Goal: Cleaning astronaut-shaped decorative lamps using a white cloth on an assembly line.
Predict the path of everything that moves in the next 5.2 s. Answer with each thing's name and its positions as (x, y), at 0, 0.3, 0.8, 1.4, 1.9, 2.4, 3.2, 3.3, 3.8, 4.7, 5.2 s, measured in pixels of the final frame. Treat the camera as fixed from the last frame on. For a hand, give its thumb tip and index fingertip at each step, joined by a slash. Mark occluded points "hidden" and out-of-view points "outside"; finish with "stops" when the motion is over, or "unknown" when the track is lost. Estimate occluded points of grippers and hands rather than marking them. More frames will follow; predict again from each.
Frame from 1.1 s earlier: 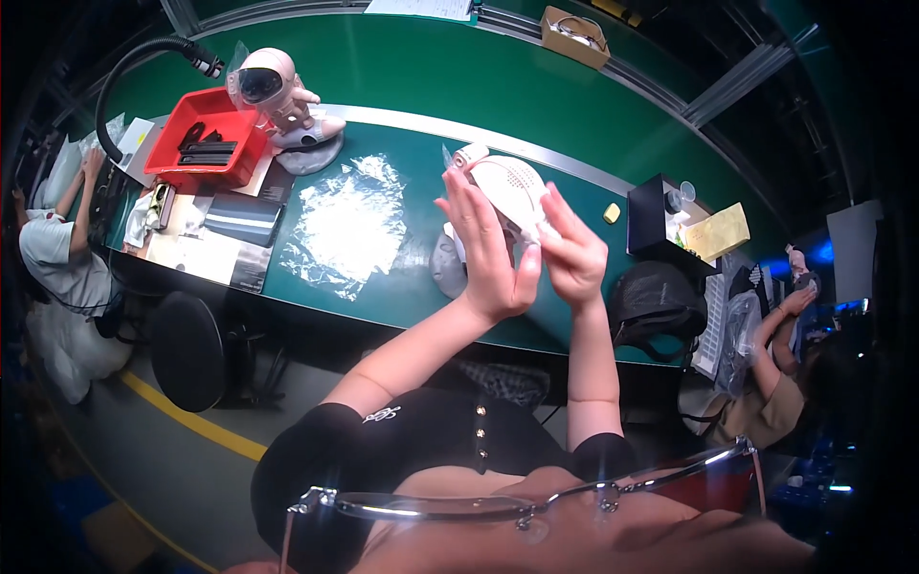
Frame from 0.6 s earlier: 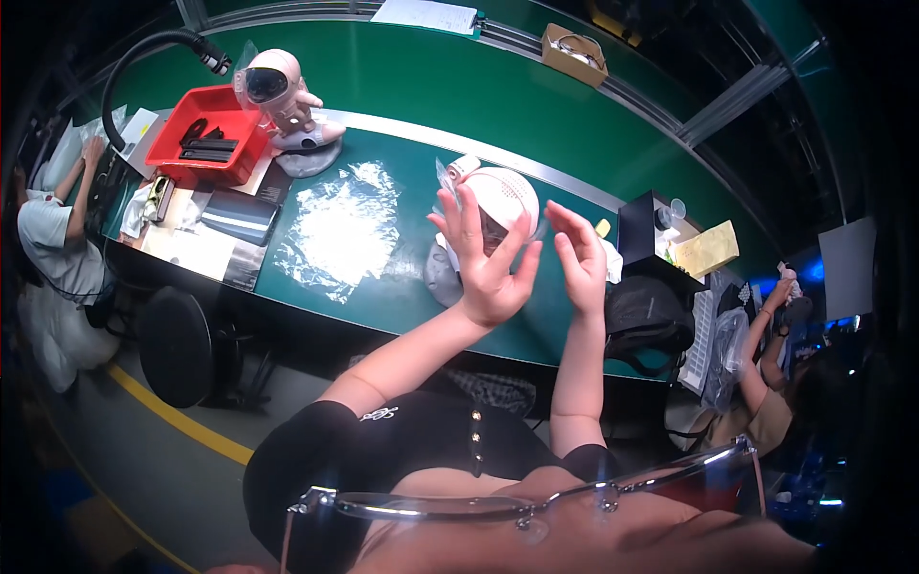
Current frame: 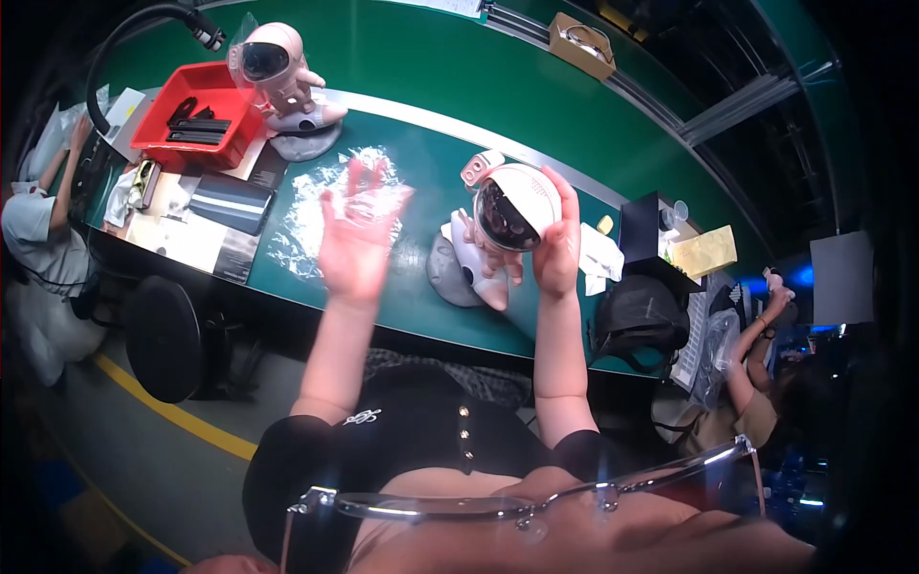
pink astronaut lamp: (495, 234) (491, 235) (513, 229) (507, 227) (513, 228) (517, 231) (521, 264) (522, 269) (535, 276) (527, 257) (538, 239)
clear plastic film: (369, 199) (340, 209) hidden hidden hidden hidden hidden hidden hidden hidden hidden
left hand: (321, 205)/(328, 197) (366, 243)/(365, 199) (482, 301)/(469, 215) (510, 288)/(478, 214) (511, 275)/(479, 219) (510, 280)/(486, 221) (510, 279)/(509, 236) (506, 281)/(508, 243) (509, 298)/(519, 254) (463, 250)/(480, 246) (483, 315)/(445, 210)
right hand: (560, 230)/(542, 172) (571, 223)/(547, 171) (605, 202)/(562, 173) (580, 214)/(561, 174) (586, 221)/(554, 167) (590, 237)/(586, 178) (507, 322)/(613, 263) (507, 311)/(591, 267) (531, 305)/(570, 246) (586, 247)/(556, 208) (573, 247)/(578, 227)

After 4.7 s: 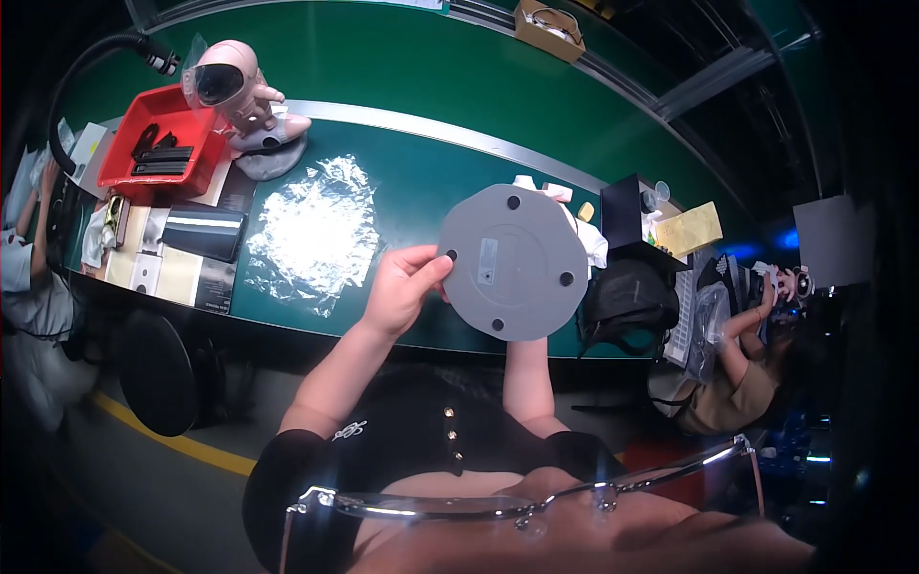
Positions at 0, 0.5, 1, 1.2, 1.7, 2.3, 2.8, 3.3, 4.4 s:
pink astronaut lamp: (511, 260) (520, 240) (488, 226) (479, 224) (474, 212) (475, 216) (467, 213) (468, 209) (460, 217)
left hand: (445, 260)/(461, 253) (471, 325)/(422, 220) (411, 254)/(440, 247) (418, 234)/(449, 232) (433, 222)/(477, 223) (414, 234)/(455, 239) (412, 236)/(451, 239) (430, 225)/(482, 217) (440, 212)/(486, 199)
right hand: (570, 242)/(537, 204) (557, 244)/(560, 221) (530, 250)/(556, 209) (521, 246)/(544, 206) (514, 240)/(536, 209) (506, 239)/(533, 212) (508, 233)/(527, 210) (552, 221)/(533, 201) (568, 253)/(581, 235)

